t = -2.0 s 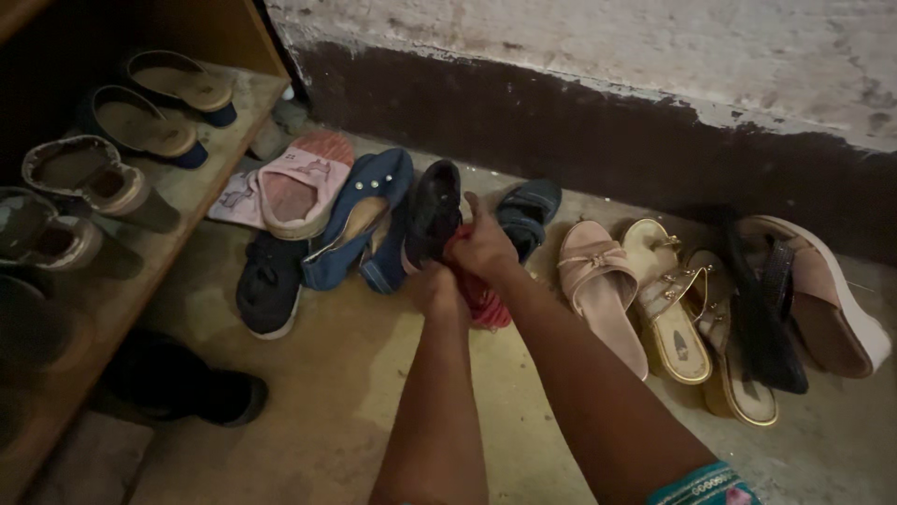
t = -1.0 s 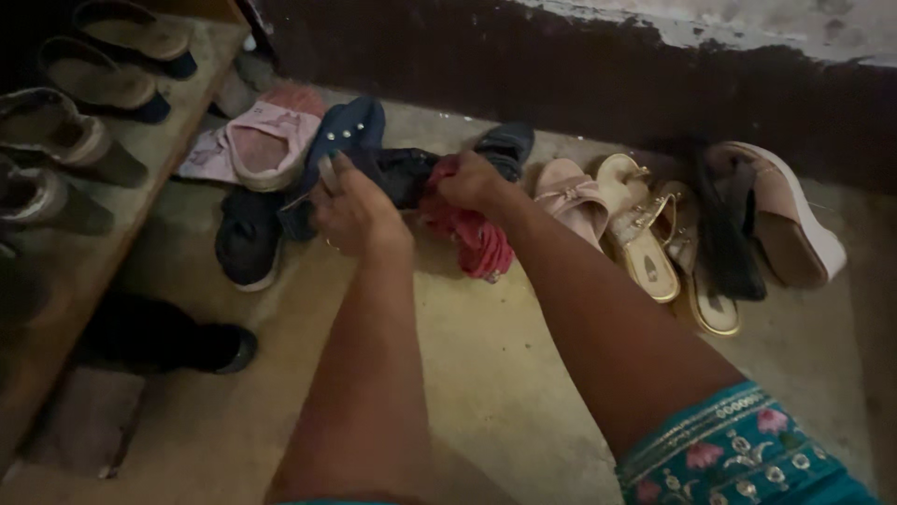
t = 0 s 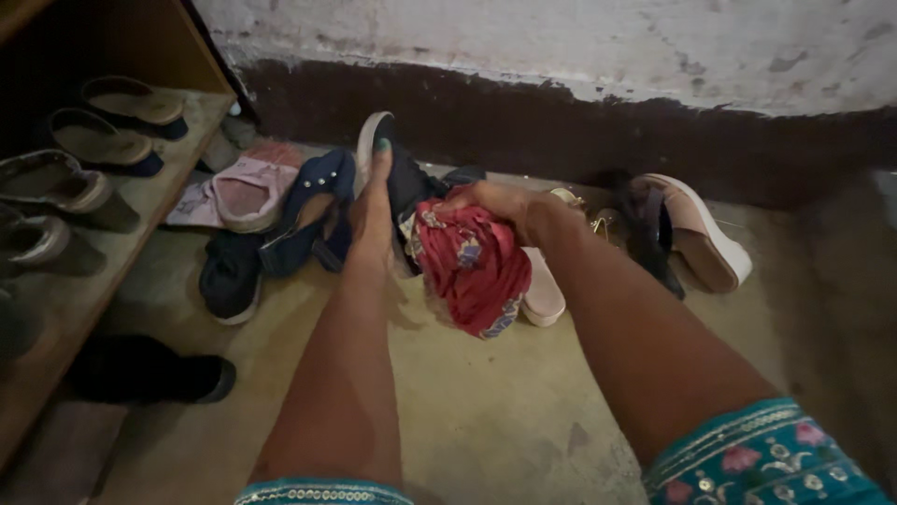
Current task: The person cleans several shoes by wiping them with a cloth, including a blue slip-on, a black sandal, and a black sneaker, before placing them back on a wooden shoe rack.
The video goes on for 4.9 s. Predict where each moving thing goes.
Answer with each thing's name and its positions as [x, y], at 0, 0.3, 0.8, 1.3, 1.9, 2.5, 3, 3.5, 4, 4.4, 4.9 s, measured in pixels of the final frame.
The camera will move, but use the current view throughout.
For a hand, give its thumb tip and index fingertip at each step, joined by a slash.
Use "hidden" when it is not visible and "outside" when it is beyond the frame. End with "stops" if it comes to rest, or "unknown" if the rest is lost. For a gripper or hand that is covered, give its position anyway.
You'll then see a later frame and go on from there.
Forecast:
black lace-up sneaker: [399, 189] [383, 184] [368, 158] [371, 145] [347, 118] [349, 108] [350, 113] [340, 101] [367, 115] [344, 105] [319, 124]
red and yellow patterned cloth: [469, 267] [493, 235] [503, 182] [522, 244] [476, 257] [470, 258] [459, 281] [448, 258] [467, 274] [453, 266] [392, 292]
left hand: [381, 148]/[382, 164] [340, 141]/[351, 173] [295, 117]/[358, 108] [298, 93]/[382, 101] [263, 70]/[344, 70] [270, 56]/[350, 57] [275, 56]/[357, 68] [266, 46]/[355, 50] [303, 62]/[367, 72] [284, 69]/[364, 77] [243, 57]/[325, 94]
right hand: [437, 210]/[430, 214] [485, 169]/[489, 187] [557, 120]/[561, 130] [583, 103]/[591, 132] [497, 136]/[495, 133] [468, 103]/[462, 105] [421, 181]/[370, 159] [443, 116]/[421, 93] [425, 147]/[454, 138] [399, 157]/[393, 137] [398, 261]/[341, 198]

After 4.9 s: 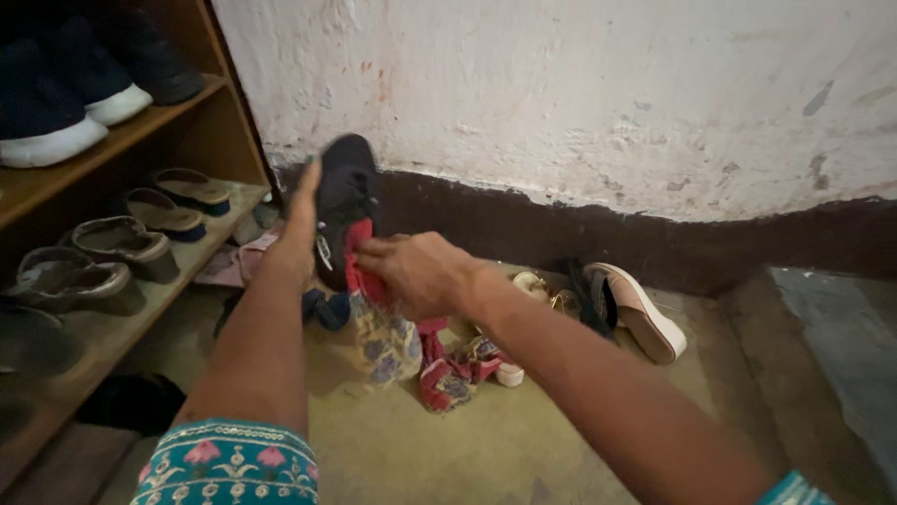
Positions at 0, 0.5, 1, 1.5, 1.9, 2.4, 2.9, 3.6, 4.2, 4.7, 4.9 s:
black lace-up sneaker: [345, 208] [364, 201] [369, 209] [370, 201] [379, 202] [387, 205] [390, 193] [396, 185] [391, 176] [384, 177] [383, 177]
red and yellow patterned cloth: [390, 325] [411, 331] [397, 325] [410, 327] [414, 324] [416, 333] [422, 297] [437, 311] [447, 294] [433, 302] [435, 312]
left hand: [302, 164]/[351, 189] [341, 163]/[380, 182] [334, 167]/[371, 192] [338, 166]/[378, 191] [343, 161]/[388, 177] [356, 172]/[399, 193] [367, 149]/[400, 168] [363, 151]/[372, 178] [352, 141]/[378, 172] stops
right hand: [396, 302]/[359, 255] [393, 253]/[377, 227] [418, 292]/[373, 267] [404, 265]/[399, 255] [415, 268]/[386, 243] [409, 254]/[414, 248] [421, 234]/[393, 210] [430, 231]/[427, 227] [434, 205]/[415, 195] [416, 211]/[407, 202] [413, 198]/[408, 185]

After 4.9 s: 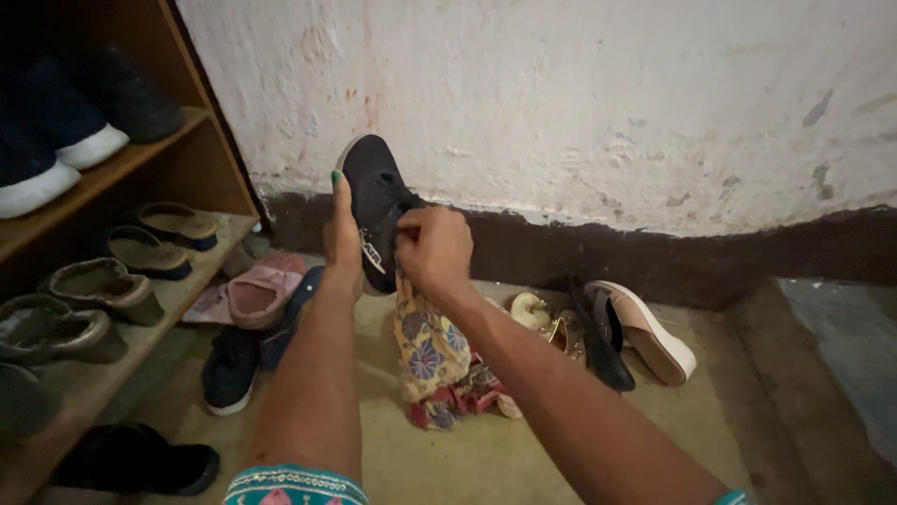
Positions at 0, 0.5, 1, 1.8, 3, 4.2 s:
black lace-up sneaker: [376, 209] [351, 209] [378, 199] [370, 191] [371, 185] [406, 203]
red and yellow patterned cloth: [432, 348] [406, 340] [452, 342] [445, 340] [444, 333] [484, 257]
left hand: [338, 180]/[364, 203] [309, 178]/[365, 189] [342, 168]/[384, 178] [328, 163]/[373, 171] [330, 155]/[353, 214] [355, 149]/[410, 161]
right hand: [406, 232]/[400, 218] [379, 297]/[364, 251] [394, 247]/[396, 238] [395, 249]/[391, 233] [398, 239]/[387, 237] [507, 112]/[509, 107]

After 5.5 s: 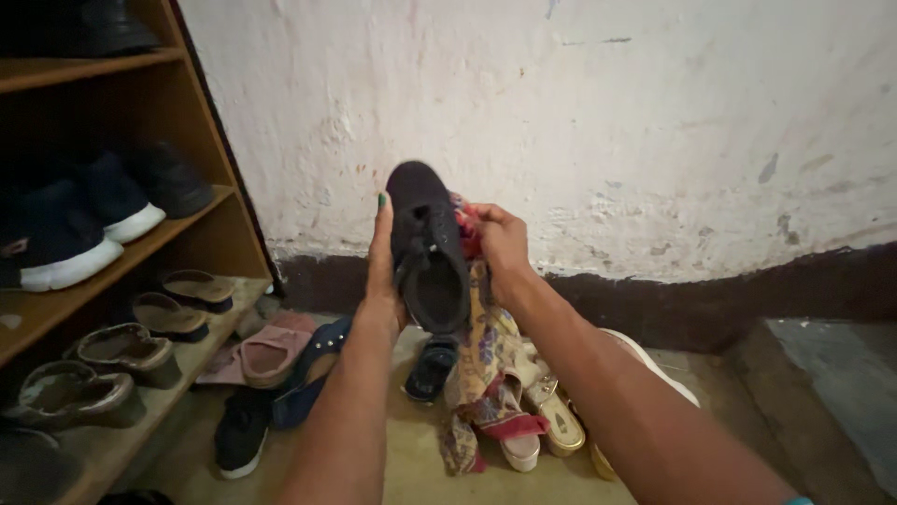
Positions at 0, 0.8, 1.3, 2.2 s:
black lace-up sneaker: [426, 247] [377, 212] [412, 235] [430, 291]
red and yellow patterned cloth: [482, 344] [464, 331] [448, 289] [441, 235]
left hand: [380, 196]/[436, 208] [309, 178]/[379, 180] [358, 186]/[413, 193] [391, 220]/[415, 243]
right hand: [471, 221]/[463, 214] [499, 349]/[504, 357] [459, 222]/[448, 219] [426, 237]/[425, 195]

